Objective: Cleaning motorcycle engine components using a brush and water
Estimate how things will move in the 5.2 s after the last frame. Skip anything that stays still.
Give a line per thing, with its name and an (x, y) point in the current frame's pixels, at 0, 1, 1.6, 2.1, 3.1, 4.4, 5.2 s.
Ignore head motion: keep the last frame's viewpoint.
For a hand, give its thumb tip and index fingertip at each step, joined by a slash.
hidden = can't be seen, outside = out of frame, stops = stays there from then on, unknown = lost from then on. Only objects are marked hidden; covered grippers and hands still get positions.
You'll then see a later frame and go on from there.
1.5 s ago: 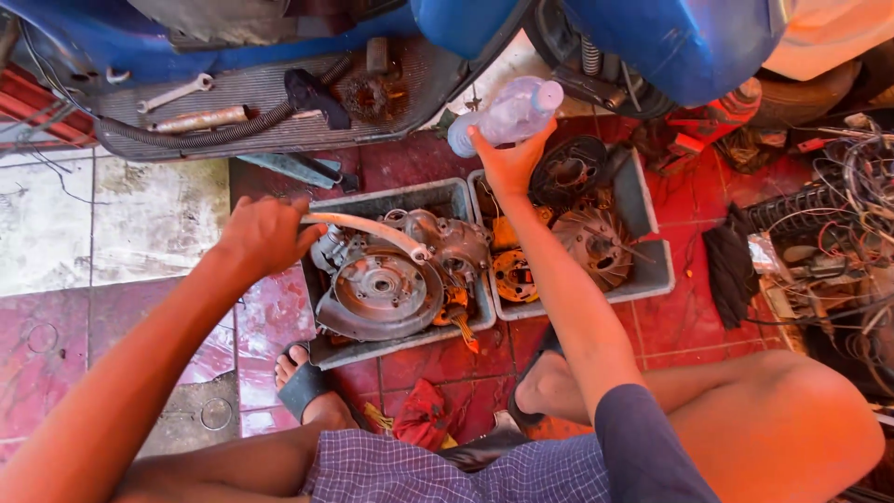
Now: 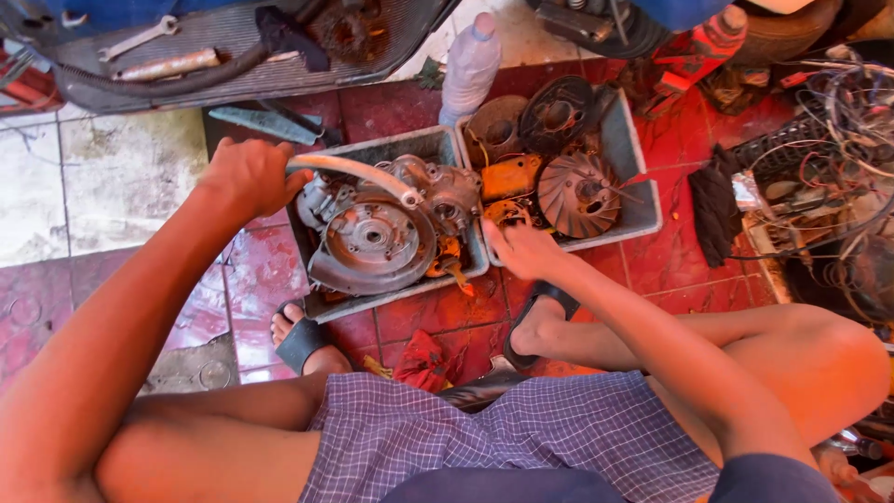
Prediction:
orange-handled paintbrush: (455, 271) (451, 270) (489, 194) (497, 199) (506, 200) (504, 219) (499, 232)
right hand: (490, 226)/(513, 265) (457, 266)/(457, 270) (492, 197)/(485, 190) (493, 200)/(488, 190) (509, 199)/(497, 197) (500, 219)/(491, 214) (495, 235)/(487, 236)

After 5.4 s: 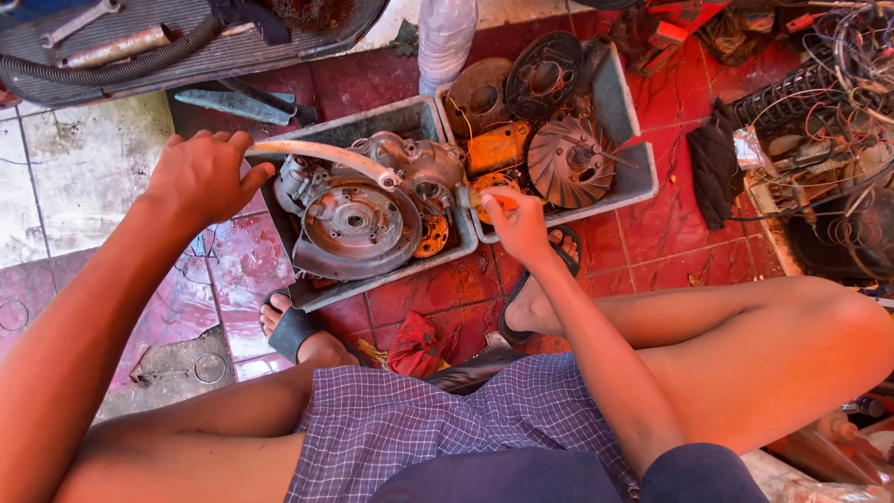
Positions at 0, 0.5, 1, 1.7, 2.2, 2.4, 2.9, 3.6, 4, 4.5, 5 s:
orange-handled paintbrush: (486, 200) (486, 205) (489, 190) (498, 170) (490, 171) (493, 171) (469, 171) (476, 174) (476, 186) (471, 179) (479, 186)
right hand: (487, 198)/(479, 194) (482, 203)/(475, 194) (486, 188)/(477, 182) (511, 170)/(501, 167) (495, 170)/(486, 162) (497, 171)/(487, 167) (469, 169)/(459, 167) (475, 171)/(466, 165) (475, 188)/(465, 182) (469, 185)/(457, 176) (479, 186)/(469, 184)

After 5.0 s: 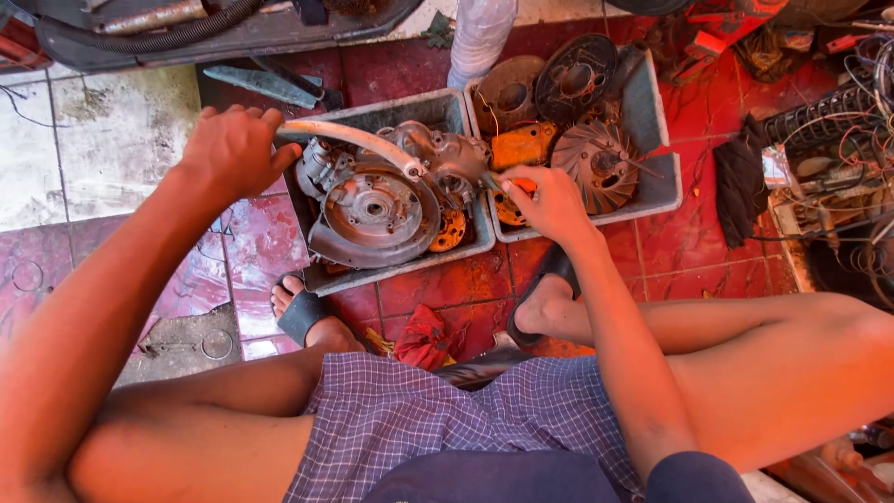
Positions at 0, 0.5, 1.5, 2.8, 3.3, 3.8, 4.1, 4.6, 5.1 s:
orange-handled paintbrush: (506, 183) (509, 183) (503, 192) (461, 185) (504, 169) (489, 157) (480, 162) (477, 181) (479, 170)
right hand: (506, 183)/(496, 180) (512, 185)/(501, 178) (498, 192)/(488, 186) (453, 184)/(451, 175) (498, 167)/(501, 165) (484, 153)/(479, 148) (470, 159)/(467, 156) (466, 175)/(460, 167) (468, 169)/(464, 158)

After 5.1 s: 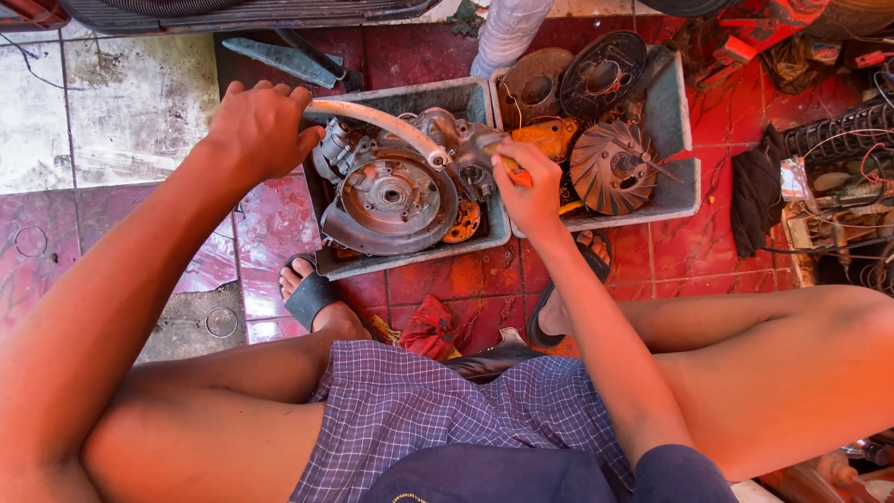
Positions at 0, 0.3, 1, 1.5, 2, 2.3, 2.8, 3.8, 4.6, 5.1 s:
orange-handled paintbrush: (507, 162) (473, 181) (498, 170) (504, 163) (495, 169) (508, 156) (489, 161) (477, 178) (491, 154) (503, 133)
right hand: (496, 160)/(493, 149) (467, 187)/(460, 178) (490, 170)/(484, 161) (496, 167)/(491, 157) (486, 171)/(478, 164) (498, 159)/(493, 149) (484, 167)/(477, 161) (471, 183)/(461, 178) (480, 163)/(476, 155) (495, 131)/(491, 127)

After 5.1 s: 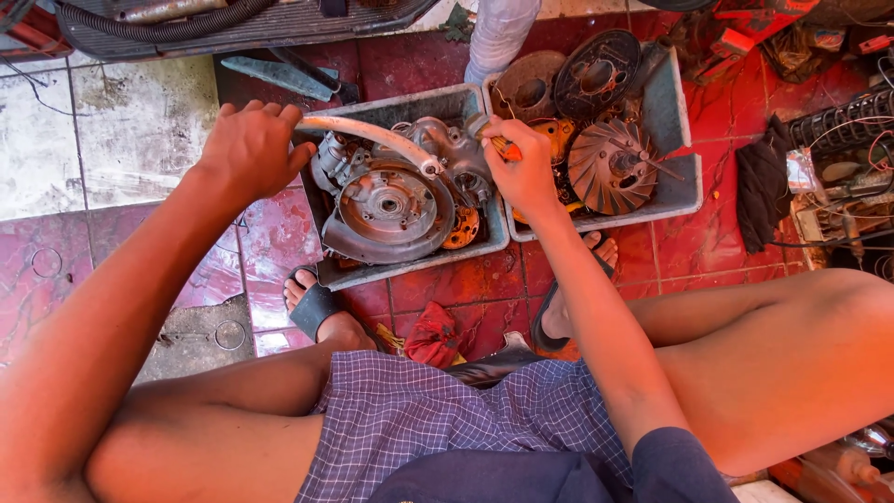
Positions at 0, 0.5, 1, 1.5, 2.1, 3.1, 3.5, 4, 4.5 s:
orange-handled paintbrush: (493, 138) (508, 135) (519, 132) (519, 128) (519, 127) (513, 138) (520, 138) (519, 141) (524, 131)
right hand: (486, 137)/(481, 133) (503, 130)/(500, 122) (510, 126)/(516, 119) (516, 125)/(522, 119) (510, 124)/(517, 120) (508, 138)/(512, 128) (518, 137)/(521, 130) (514, 139)/(517, 132) (522, 125)/(524, 119)

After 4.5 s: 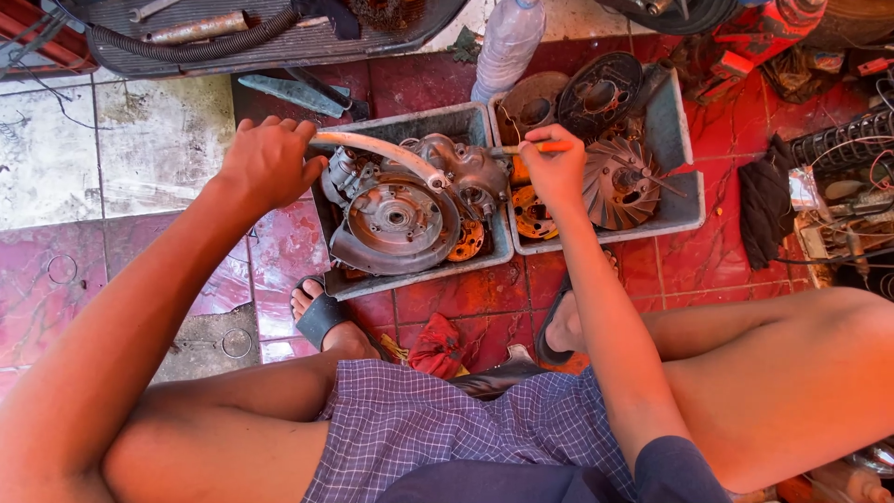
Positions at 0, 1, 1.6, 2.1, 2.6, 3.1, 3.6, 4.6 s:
orange-handled paintbrush: (528, 148) (519, 167) (521, 177) (529, 183) (537, 187) (538, 195) (538, 212) (549, 210)
right hand: (526, 143)/(528, 137) (512, 165)/(514, 158) (519, 174)/(513, 173) (532, 177)/(531, 169) (539, 188)/(540, 177) (533, 189)/(532, 189) (530, 206)/(535, 207) (548, 201)/(548, 203)

